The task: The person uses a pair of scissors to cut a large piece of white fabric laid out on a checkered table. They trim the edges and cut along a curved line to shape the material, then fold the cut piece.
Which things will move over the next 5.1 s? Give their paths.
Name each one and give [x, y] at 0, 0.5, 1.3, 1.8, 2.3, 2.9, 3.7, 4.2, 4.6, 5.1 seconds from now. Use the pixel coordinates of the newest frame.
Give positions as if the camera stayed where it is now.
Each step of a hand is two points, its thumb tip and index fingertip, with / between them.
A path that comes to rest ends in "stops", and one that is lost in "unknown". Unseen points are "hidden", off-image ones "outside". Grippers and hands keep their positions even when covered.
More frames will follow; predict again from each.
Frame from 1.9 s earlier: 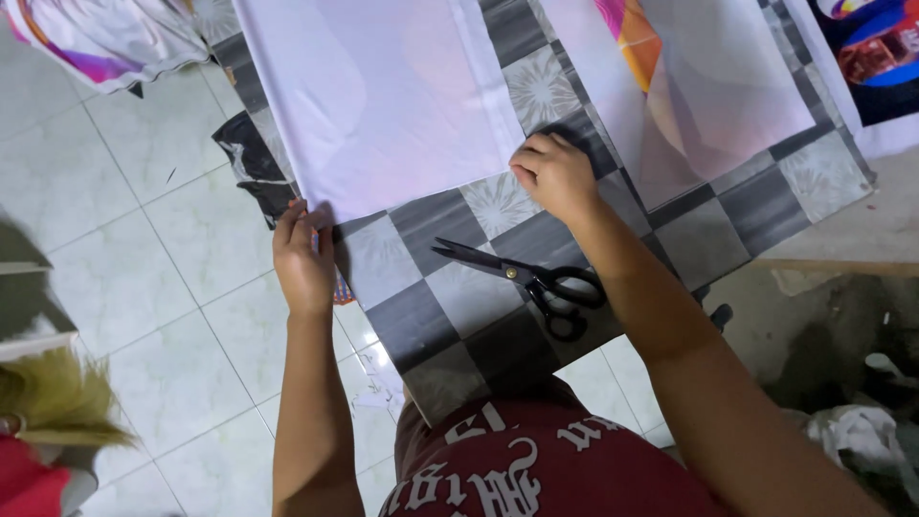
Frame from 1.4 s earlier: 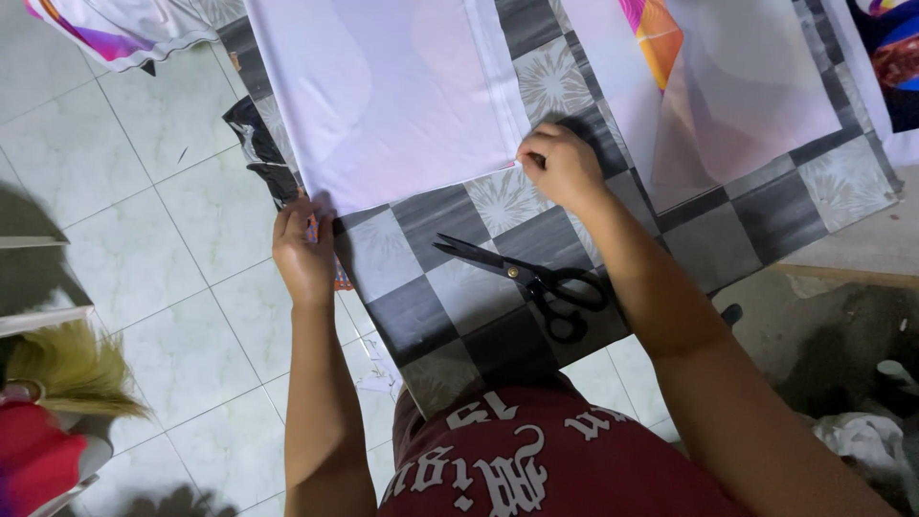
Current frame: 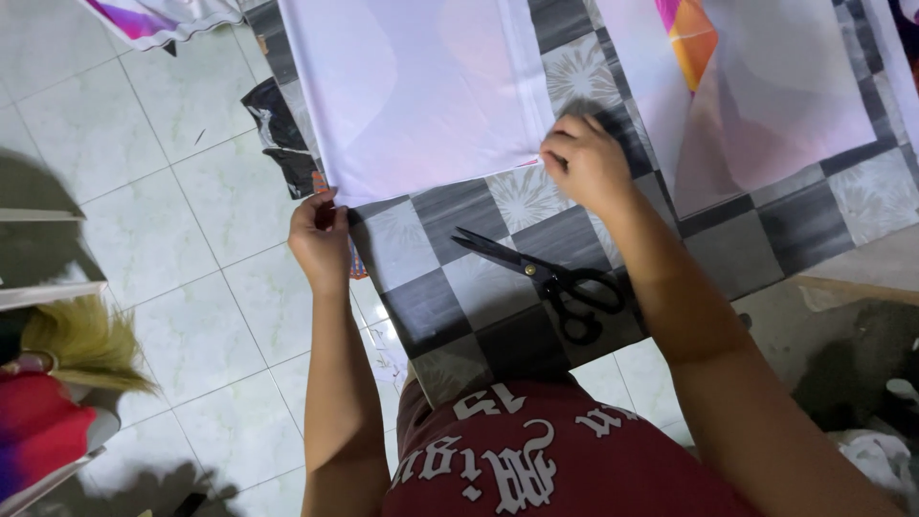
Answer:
large folded white printed fabric: [419, 86] [417, 87] [417, 87] [418, 86] [417, 86] [419, 83] [419, 83] [415, 63] [413, 44] [424, 80]
left hand: [343, 210]/[330, 196] [333, 203]/[324, 199] [327, 203]/[319, 193] [325, 201]/[316, 190] [320, 196]/[312, 186] [315, 182]/[308, 172] [325, 199]/[306, 190] [335, 186]/[319, 180] [346, 189]/[337, 193] [368, 236]/[357, 241]
right hand: [544, 156]/[545, 153] [550, 154]/[552, 157] [549, 155]/[556, 153] [551, 156]/[557, 156] [552, 162]/[558, 161] [553, 157]/[558, 158] [570, 195]/[573, 190] [556, 187]/[553, 180] [539, 166]/[537, 167] [566, 211]/[570, 208]

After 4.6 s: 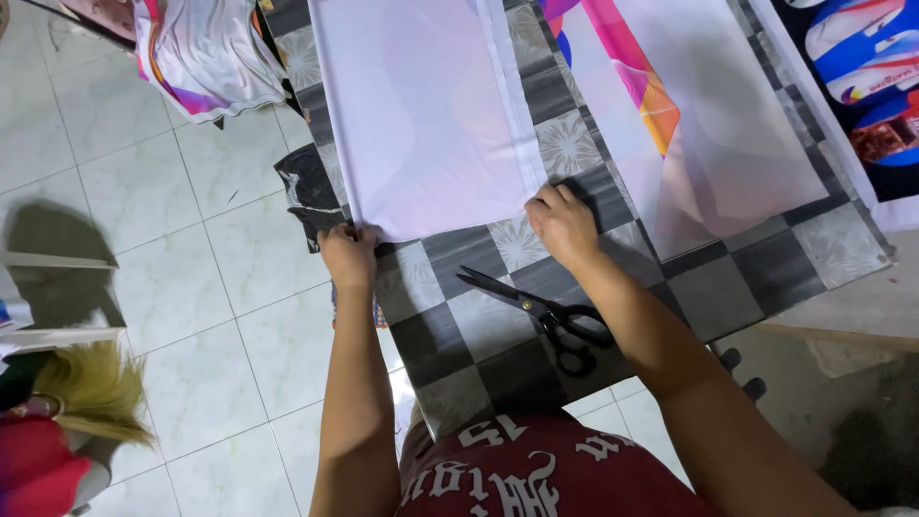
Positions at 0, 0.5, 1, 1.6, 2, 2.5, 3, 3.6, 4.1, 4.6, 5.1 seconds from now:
black tailor scissors: [533, 307] [533, 307] [539, 303] [601, 363] [676, 364] [646, 366] [641, 364] [633, 356] [633, 355] [632, 351] [616, 321]
large folded white printed fabric: [428, 115] [436, 141] [440, 155] [454, 198] [487, 240] [475, 247] [470, 249] [473, 254] [471, 253] stops
left hand: [365, 231]/[357, 235] [382, 272]/[372, 276] [392, 281]/[379, 281] [420, 334]/[406, 334] [476, 342]/[440, 339] [596, 309]/[583, 307] [597, 302]/[591, 302] stops
right hand: [532, 211]/[530, 211] [555, 248]/[559, 245] [567, 364]/[578, 333] [616, 429]/[612, 410] [720, 422]/[703, 408] [677, 422]/[662, 407] [664, 418]/[655, 403] [650, 406]/[646, 399] [652, 407]/[647, 403] [650, 399]/[647, 398] [635, 364]/[633, 375]

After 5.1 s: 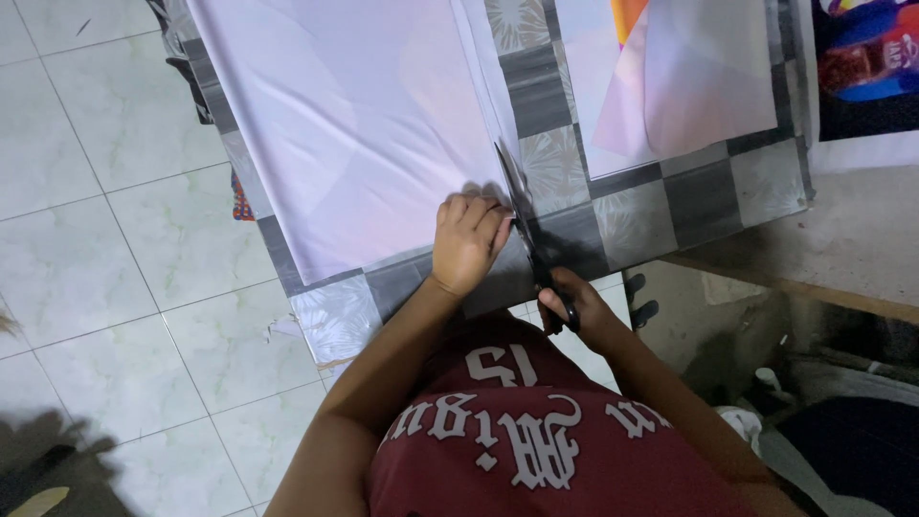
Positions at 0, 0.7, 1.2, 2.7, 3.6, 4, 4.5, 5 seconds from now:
black tailor scissors: [528, 238] [524, 228] [517, 197] [504, 167] [507, 146] [497, 132] [500, 138] [492, 112]
large folded white printed fabric: [359, 129] [359, 117] [357, 111] [355, 111] [359, 109] [347, 103] stops
left hand: [510, 216]/[505, 214] [510, 211]/[502, 210] [509, 210]/[503, 209] [506, 208]/[501, 207] [523, 230]/[518, 186] [515, 254]/[519, 198] [510, 254]/[517, 203] [513, 245]/[518, 200]
right hand: [538, 287]/[535, 298] [532, 281]/[529, 282] [525, 242]/[531, 259] [508, 212]/[519, 244] [519, 189]/[521, 212] [502, 176]/[505, 202] [501, 180]/[503, 199] [497, 153]/[502, 181]

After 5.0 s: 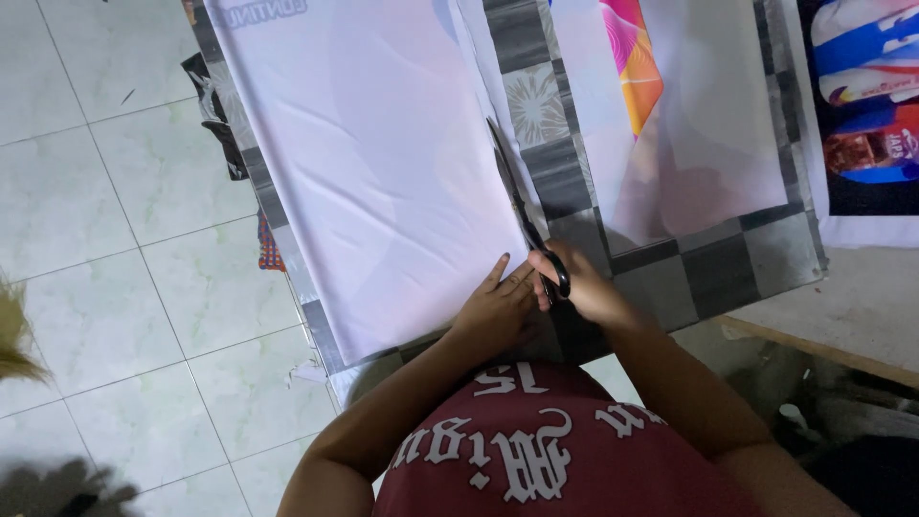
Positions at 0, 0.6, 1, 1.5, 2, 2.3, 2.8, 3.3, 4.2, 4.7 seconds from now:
black tailor scissors: [521, 211] [516, 200] [514, 188] [506, 170] [502, 157] [497, 139] [497, 138] [484, 104] [474, 73] [475, 77]
right hand: [528, 249]/[531, 271] [517, 241]/[523, 256] [519, 229]/[524, 250] [505, 209]/[516, 234] [508, 194]/[513, 214] [499, 177]/[506, 197] [498, 176]/[508, 193] [482, 136]/[492, 164] [472, 103]/[481, 131] [470, 107]/[484, 132]

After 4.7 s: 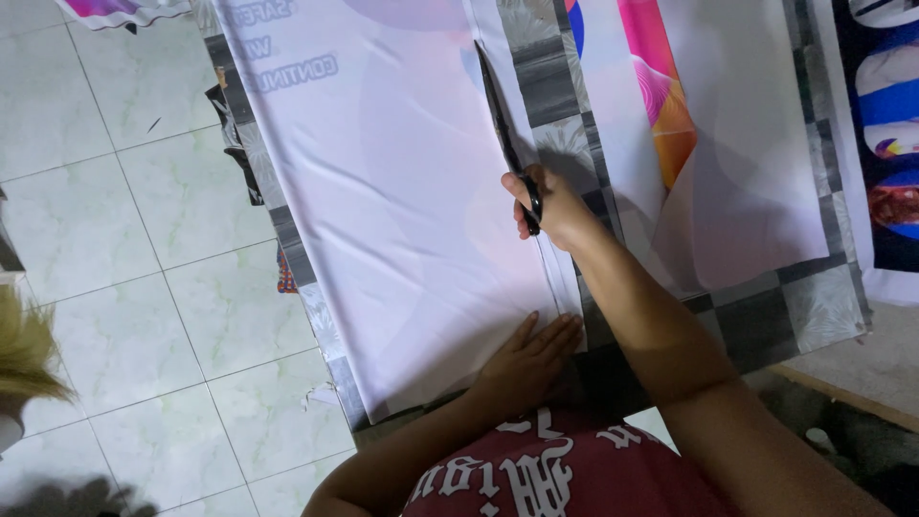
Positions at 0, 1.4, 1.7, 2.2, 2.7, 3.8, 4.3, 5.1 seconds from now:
black tailor scissors: [507, 141] [492, 88] [490, 85] [488, 72] [482, 58] [474, 28] [467, 8] outside
right hand: [502, 172]/[515, 194] [488, 110]/[496, 138] [484, 112]/[489, 132] [487, 95]/[495, 124] [472, 74]/[477, 101] [462, 36]/[470, 68] [457, 19]/[475, 61] outside/[469, 17]

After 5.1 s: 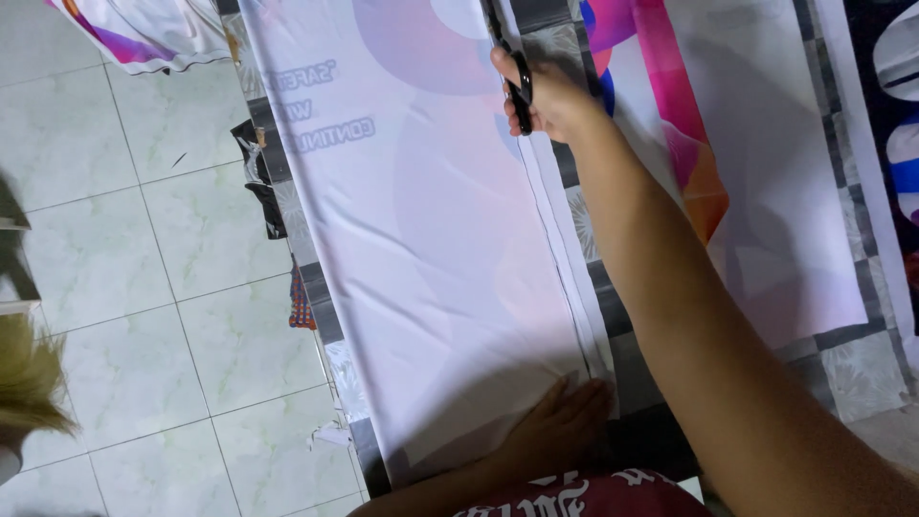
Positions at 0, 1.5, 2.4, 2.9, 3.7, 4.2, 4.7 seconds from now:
black tailor scissors: [503, 43] [495, 24] [521, 6] [808, 429] outside outside outside
narrow white fabric strip: [560, 223] [560, 223] [560, 223] [560, 223] [598, 262] [555, 210] outside
left hand: [596, 440]/[611, 401] [597, 435]/[607, 413] [591, 437]/[607, 417] [619, 420]/[629, 416] [662, 329]/[695, 299] [613, 353]/[615, 348] outside
right hand: [492, 50]/[508, 91] [483, 5]/[484, 26] [498, 12]/[522, 59] [806, 489]/[785, 476] outside outside outside

